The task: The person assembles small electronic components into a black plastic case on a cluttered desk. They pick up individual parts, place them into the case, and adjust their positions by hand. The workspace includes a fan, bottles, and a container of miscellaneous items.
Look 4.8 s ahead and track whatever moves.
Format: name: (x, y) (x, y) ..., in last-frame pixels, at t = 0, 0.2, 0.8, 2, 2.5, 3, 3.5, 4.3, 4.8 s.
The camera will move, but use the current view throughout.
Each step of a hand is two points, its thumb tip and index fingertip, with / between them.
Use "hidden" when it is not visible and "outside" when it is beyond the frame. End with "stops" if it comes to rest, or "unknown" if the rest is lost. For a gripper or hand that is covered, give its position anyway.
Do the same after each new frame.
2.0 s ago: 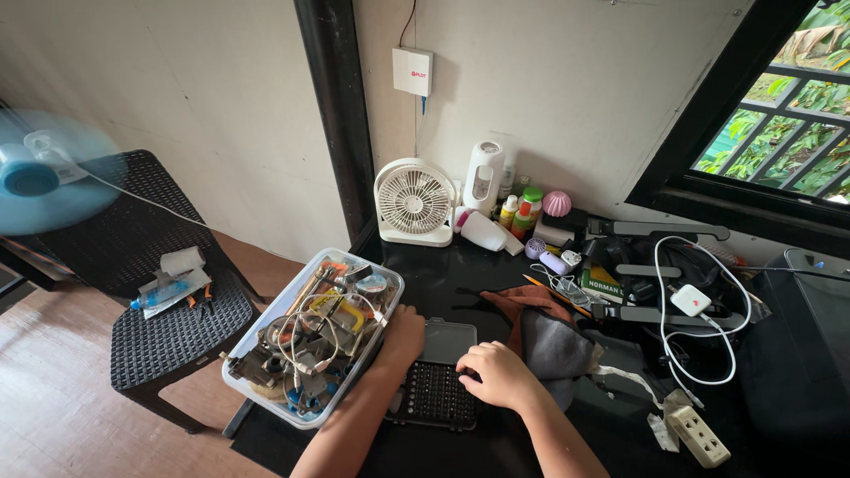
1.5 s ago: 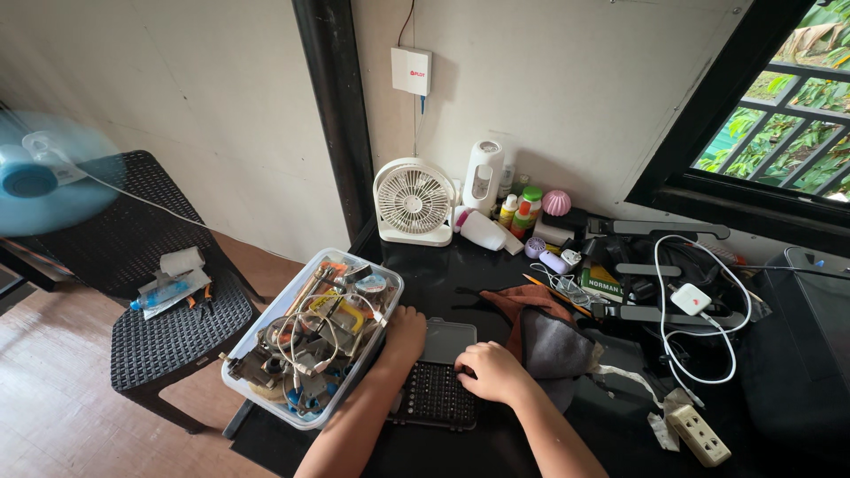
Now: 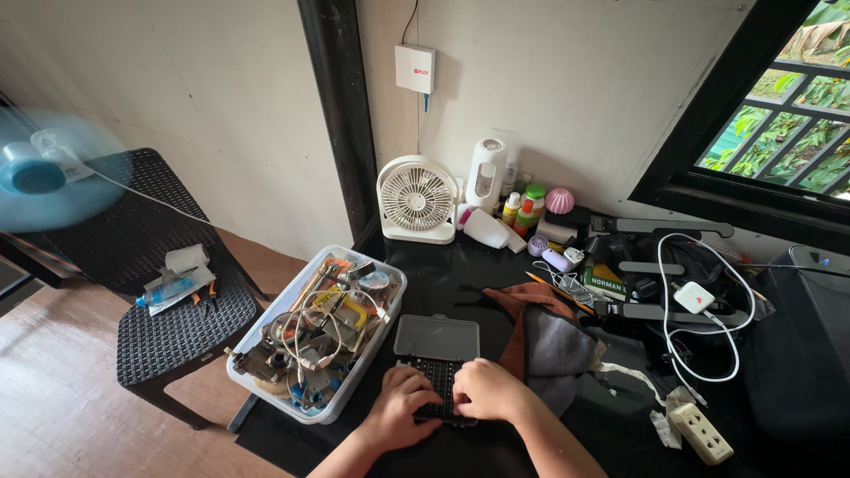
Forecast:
small metal screwdriver bit: hidden hidden hidden hidden (456, 342) (469, 323) (468, 322) hidden hidden
left hand: (435, 426)/(437, 402) (434, 429)/(437, 405) (437, 428)/(438, 402) (437, 370)/(437, 358) (456, 352)/(453, 341) (467, 332)/(463, 321) (462, 325)/(468, 316) (431, 382)/(435, 365) (439, 369)/(448, 367)
right hand: (458, 412)/(463, 406) (457, 415)/(462, 408) (458, 410)/(469, 397) (453, 363)/(454, 359) (460, 343)/(462, 339) (478, 325)/(477, 318) (478, 325)/(478, 318) (475, 336)/(470, 326) (475, 333)/(469, 323)

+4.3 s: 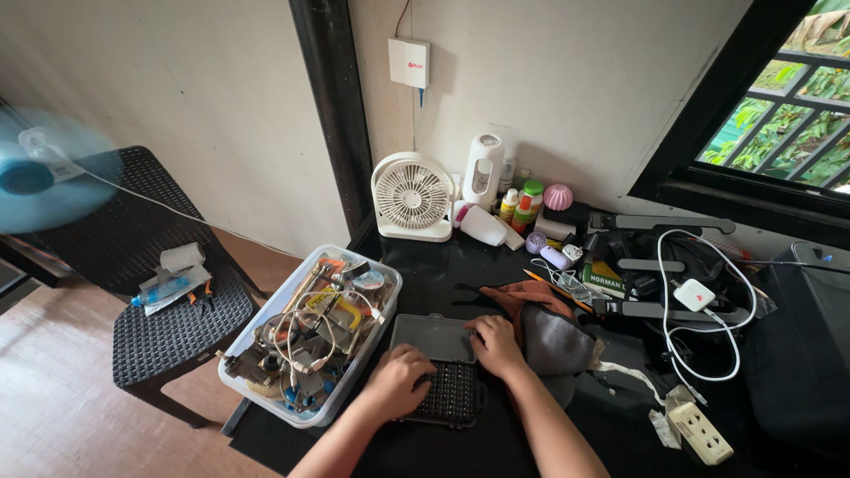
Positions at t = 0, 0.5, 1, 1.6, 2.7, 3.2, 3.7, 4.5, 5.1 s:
left hand: (427, 385)/(431, 368) (435, 372)/(445, 369) (441, 369)/(442, 367) (453, 339)/(452, 336) (453, 332)/(452, 326) (456, 333)/(451, 328) (455, 331)/(455, 330) (462, 338)/(459, 329) (452, 332)/(451, 328)

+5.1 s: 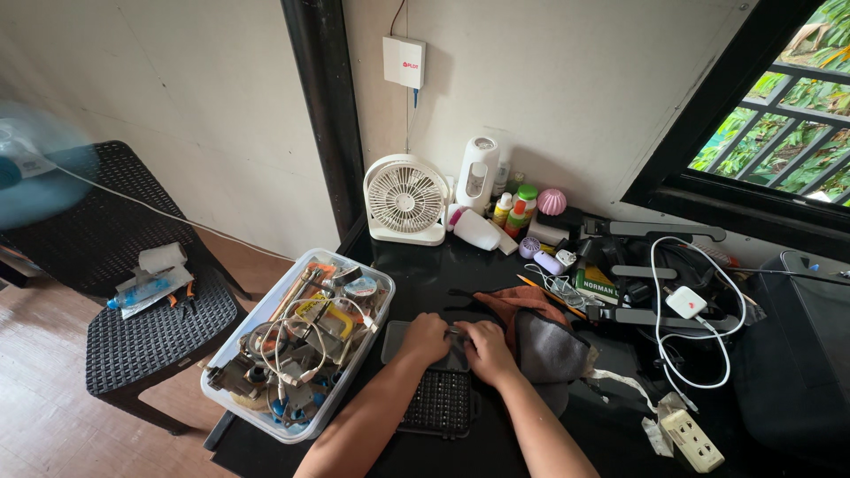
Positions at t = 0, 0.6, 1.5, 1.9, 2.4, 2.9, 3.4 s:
small metal screwdriver bit: (456, 332) (455, 332) (461, 333) (465, 332) (449, 310) (439, 310) (450, 344)
left hand: (448, 338)/(446, 333) (445, 337)/(445, 335) (457, 341)/(457, 335) (459, 340)/(459, 338) (449, 317)/(445, 305) (439, 316)/(438, 305) (449, 351)/(457, 333)
right hand: (468, 343)/(457, 324) (470, 341)/(458, 324) (479, 335)/(465, 322) (478, 336)/(465, 324) (453, 361)/(453, 353) (444, 391)/(444, 387) (454, 354)/(453, 348)

